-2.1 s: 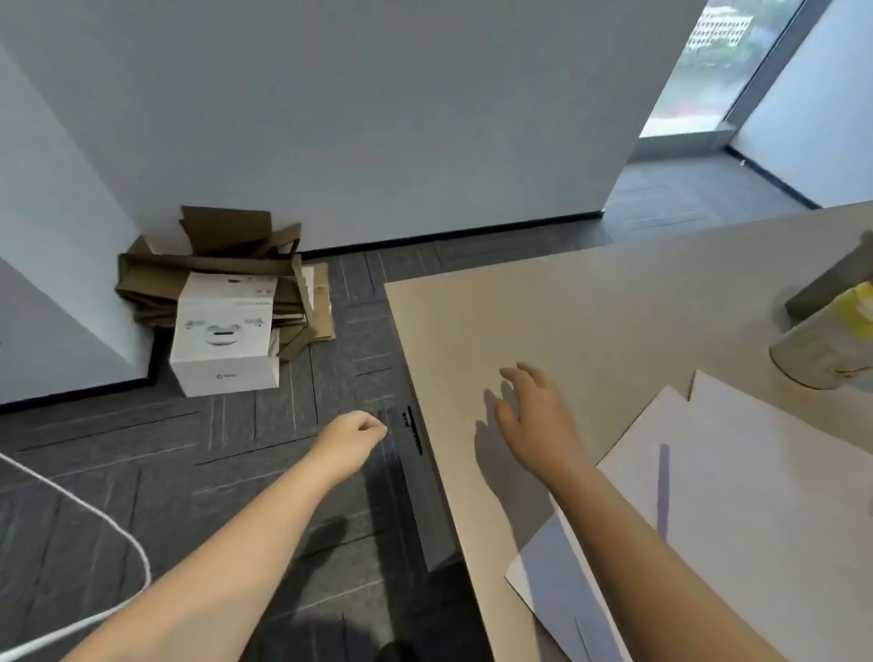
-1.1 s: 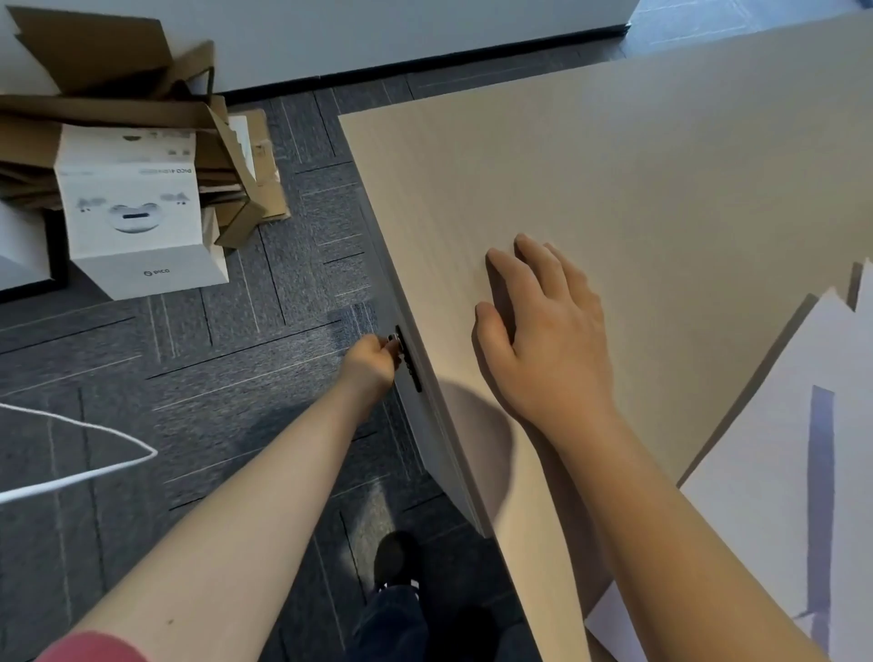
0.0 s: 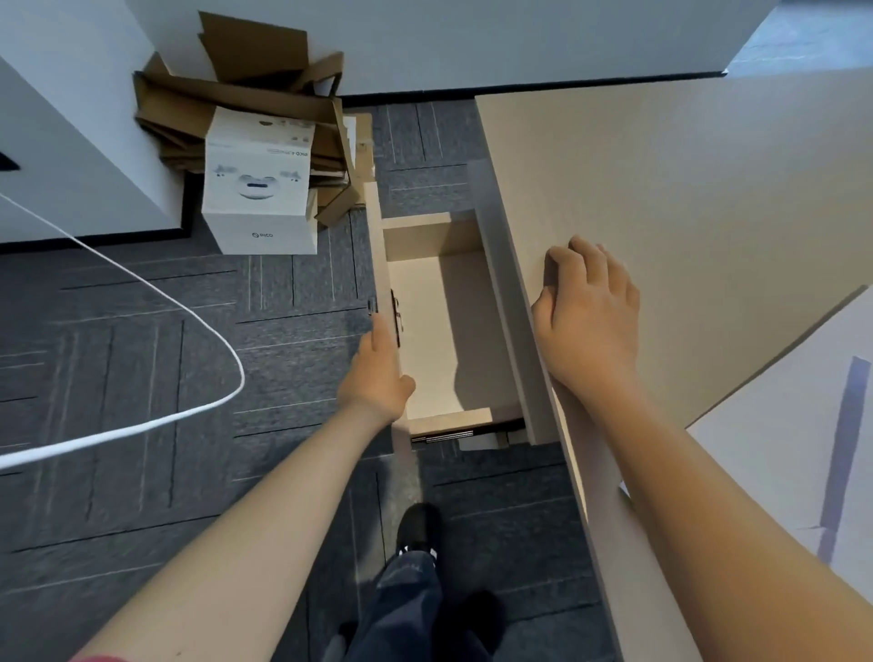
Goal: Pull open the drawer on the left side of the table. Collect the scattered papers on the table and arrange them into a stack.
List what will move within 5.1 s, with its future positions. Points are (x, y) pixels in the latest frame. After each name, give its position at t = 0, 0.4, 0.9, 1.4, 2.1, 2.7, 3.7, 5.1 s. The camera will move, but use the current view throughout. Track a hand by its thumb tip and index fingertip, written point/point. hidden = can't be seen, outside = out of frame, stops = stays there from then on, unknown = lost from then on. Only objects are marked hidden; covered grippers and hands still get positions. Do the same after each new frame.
light wooden drawer: (439, 328) (391, 331) (367, 309) stops
stack of white paper sheets: (805, 437) (805, 437) (805, 437) (868, 594) outside (768, 563) (813, 555) (669, 376)
left hand: (407, 374)/(374, 309) (301, 384)/(281, 319) (601, 289)/(582, 269) outside/(855, 526) outside outside outside (681, 327)/(680, 342)
right hand: (551, 286)/(554, 250) (551, 284)/(552, 248) outside/(872, 360) outside outside outside outside outside

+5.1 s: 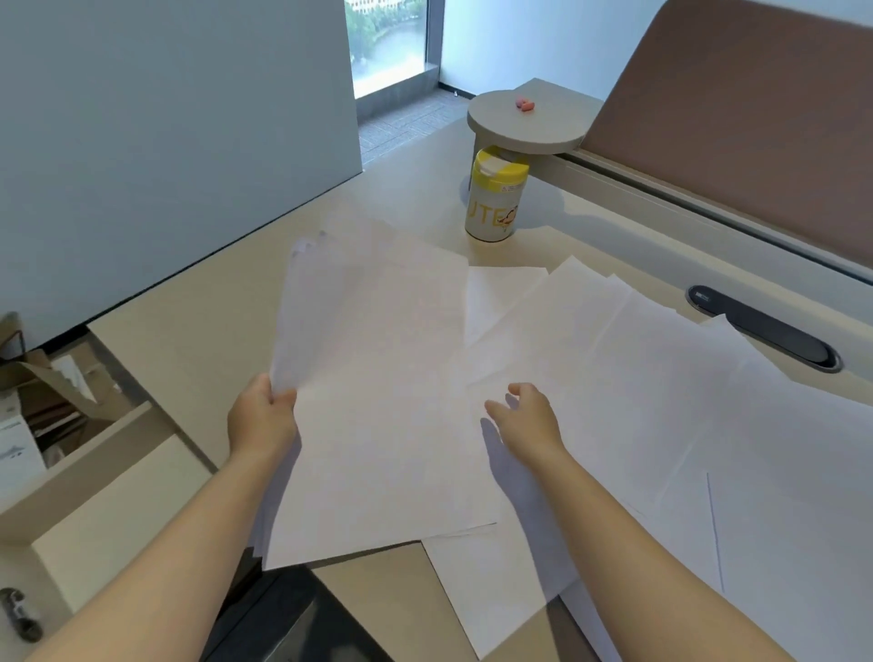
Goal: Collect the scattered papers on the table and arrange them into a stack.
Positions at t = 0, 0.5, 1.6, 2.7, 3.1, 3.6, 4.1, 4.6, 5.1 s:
stack of white paper sheets: (382, 396) (373, 449) (403, 426) (406, 399) (610, 491) (705, 595) (764, 620) (737, 525) (709, 507)
left hand: (286, 387)/(290, 396) (294, 426)/(289, 415) (338, 417)/(334, 398) (339, 397)/(343, 378) (512, 449)/(523, 459) (618, 550)/(593, 537) (699, 611)/(682, 598) (651, 461)/(632, 461) (652, 451)/(624, 431)
right hand: (487, 399)/(499, 389) (452, 411)/(474, 365) (488, 419)/(515, 387) (497, 395)/(497, 384) (756, 462)/(740, 474) (819, 571)/(808, 551) outside (823, 540)/(805, 520) (796, 520)/(780, 492)

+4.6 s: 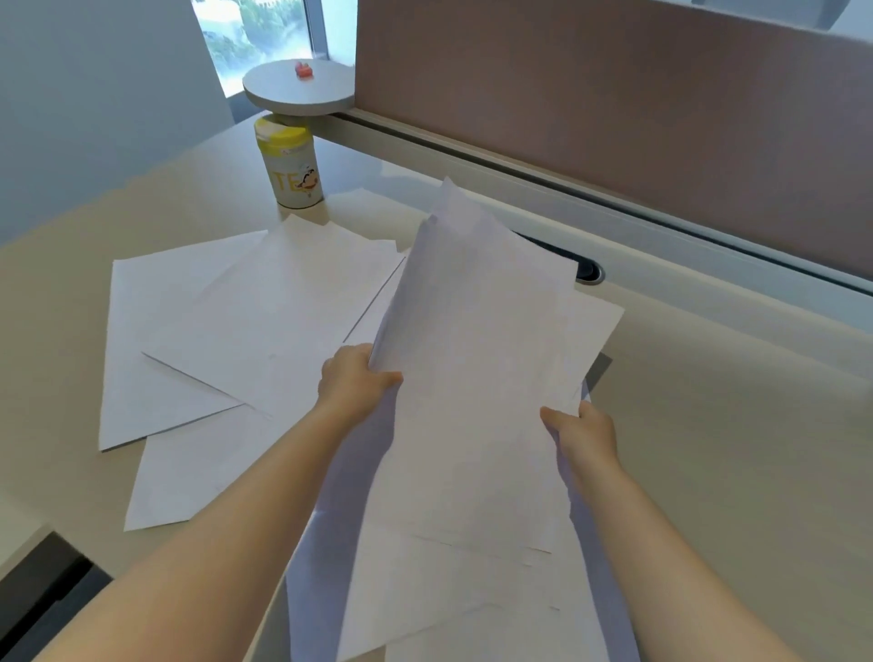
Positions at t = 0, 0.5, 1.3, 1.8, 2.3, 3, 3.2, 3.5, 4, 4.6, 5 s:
stack of white paper sheets: (475, 416) (454, 406) (421, 463) (411, 415) (359, 371) (269, 362) (225, 350) (180, 361) (206, 330) (356, 436) (411, 469)
left hand: (395, 373)/(385, 378) (393, 365)/(380, 354) (327, 446)/(307, 404) (260, 376)/(237, 351) (193, 309)/(201, 327) (198, 331)/(182, 323) (154, 327)/(131, 316) (118, 335)/(93, 338) (126, 319)/(146, 305) (293, 384)/(298, 377) (332, 447)/(326, 431)
right hand: (543, 415)/(539, 404) (528, 404)/(520, 384) (497, 443)/(484, 418) (500, 409)/(493, 390) (449, 379)/(457, 359) (322, 337)/(337, 329) (288, 313)/(290, 310) (237, 321)/(247, 302) (279, 308)/(273, 291) (500, 440)/(526, 423) (550, 457)/(587, 447)

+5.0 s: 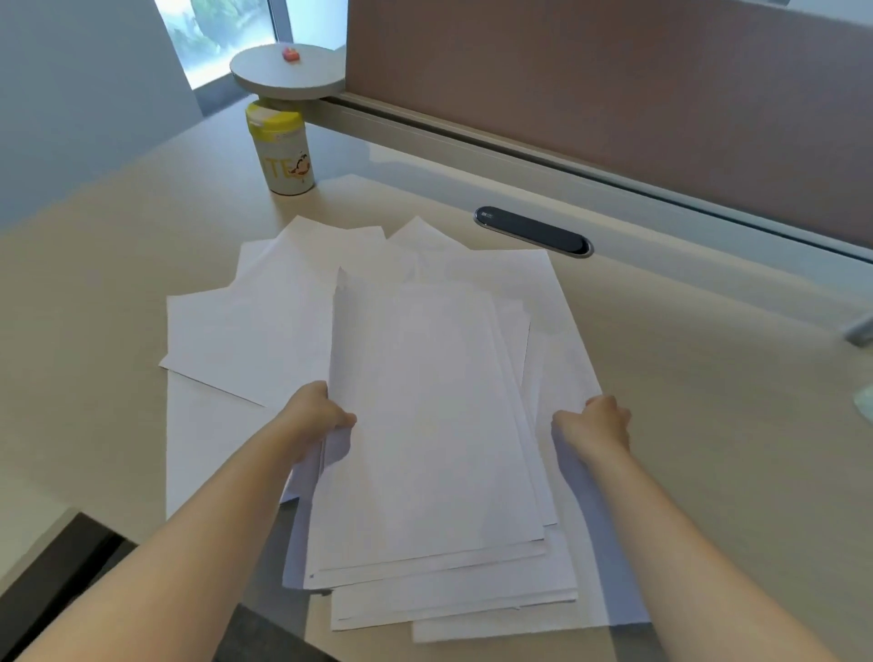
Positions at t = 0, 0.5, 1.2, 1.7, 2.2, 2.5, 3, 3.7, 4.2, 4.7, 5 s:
stack of white paper sheets: (430, 437) (496, 415) (503, 348) (480, 315) (301, 329) (282, 328) (246, 354) (327, 318) (406, 357) (363, 327) (366, 320)
left hand: (353, 420)/(343, 407) (427, 415)/(430, 409) (459, 326)/(430, 323) (421, 310)/(415, 306) (229, 294)/(238, 298) (207, 297)/(215, 301) (158, 331)/(175, 332) (245, 291)/(254, 280) (315, 308)/(286, 282) (289, 296)/(255, 275) (303, 287)/(271, 277)
right hand: (560, 416)/(591, 406) (566, 417)/(556, 394) (567, 357)/(567, 348) (549, 351)/(545, 344) (365, 332)/(366, 323) (350, 319)/(365, 296) (338, 334)/(326, 328) (401, 313)/(396, 296) (470, 374)/(513, 361) (440, 321)/(477, 308) (436, 308)/(475, 296)

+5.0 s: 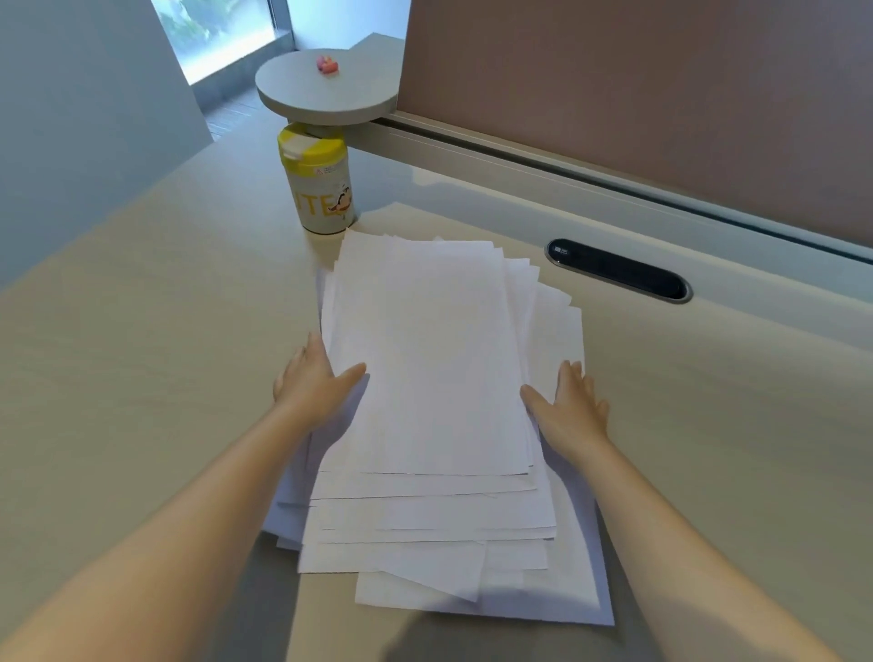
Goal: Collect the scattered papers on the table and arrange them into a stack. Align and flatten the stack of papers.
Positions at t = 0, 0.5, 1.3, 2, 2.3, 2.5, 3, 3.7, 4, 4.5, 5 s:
stack of white paper sheets: (436, 399) (449, 402) (478, 456) (471, 398) (424, 213) (381, 106) (379, 218) (401, 232) (391, 221) (377, 240) (362, 234)
left hand: (361, 363)/(318, 344) (366, 373)/(325, 361) (383, 467)/(370, 463) (367, 420)/(355, 398) (279, 313)/(270, 315) (242, 278)/(232, 205) (268, 248)/(261, 210) (279, 249)/(271, 184) (321, 232)/(308, 177) (251, 159)/(239, 94) outside
right hand: (523, 384)/(563, 360) (523, 381)/(563, 358) (599, 447)/(590, 445) (541, 420)/(536, 403) (528, 300)/(523, 273) (518, 243)/(520, 230) (485, 242)/(499, 212) (518, 246)/(526, 200) (470, 246)/(478, 197) (470, 204)/(484, 145) (446, 154)/(474, 80)

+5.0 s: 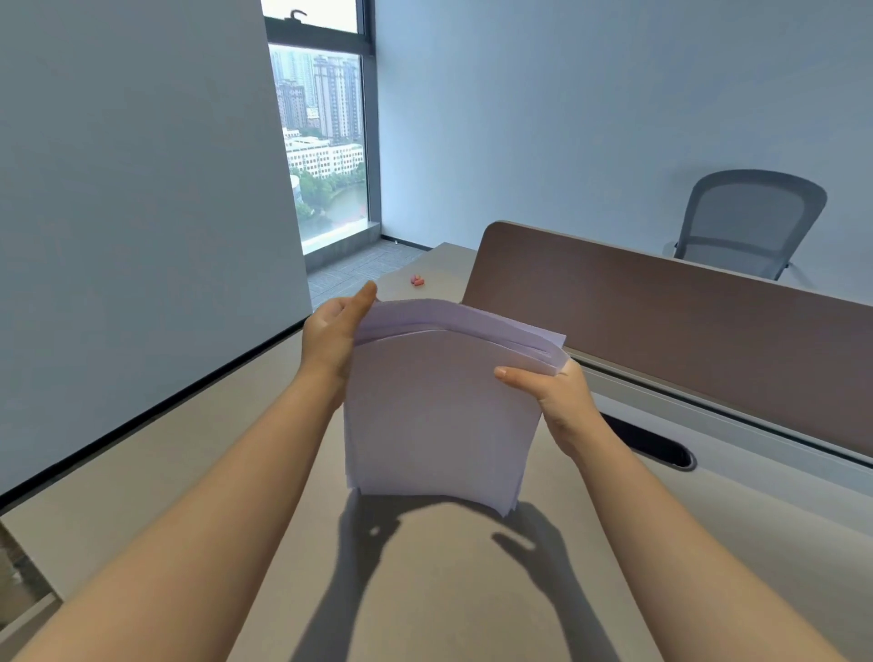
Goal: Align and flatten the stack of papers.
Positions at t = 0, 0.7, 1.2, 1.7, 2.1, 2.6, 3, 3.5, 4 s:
stack of white paper sheets: (443, 407) (444, 405) (449, 395) (446, 386) (445, 387) (445, 394) (455, 393) (426, 413) (422, 437)
left hand: (373, 283)/(374, 303) (398, 334)/(372, 300) (402, 351)/(401, 327) (400, 366)/(392, 341) (400, 343)/(400, 325) (393, 395)/(392, 374) (404, 428)/(404, 401) (367, 402)/(372, 406) (325, 390)/(297, 352)
right hand: (490, 369)/(505, 340) (519, 348)/(516, 327) (508, 347)/(533, 314) (491, 388)/(504, 365) (494, 361)/(505, 346) (487, 414)/(497, 396) (491, 434)/(496, 420) (507, 398)/(558, 364) (484, 402)/(478, 400)

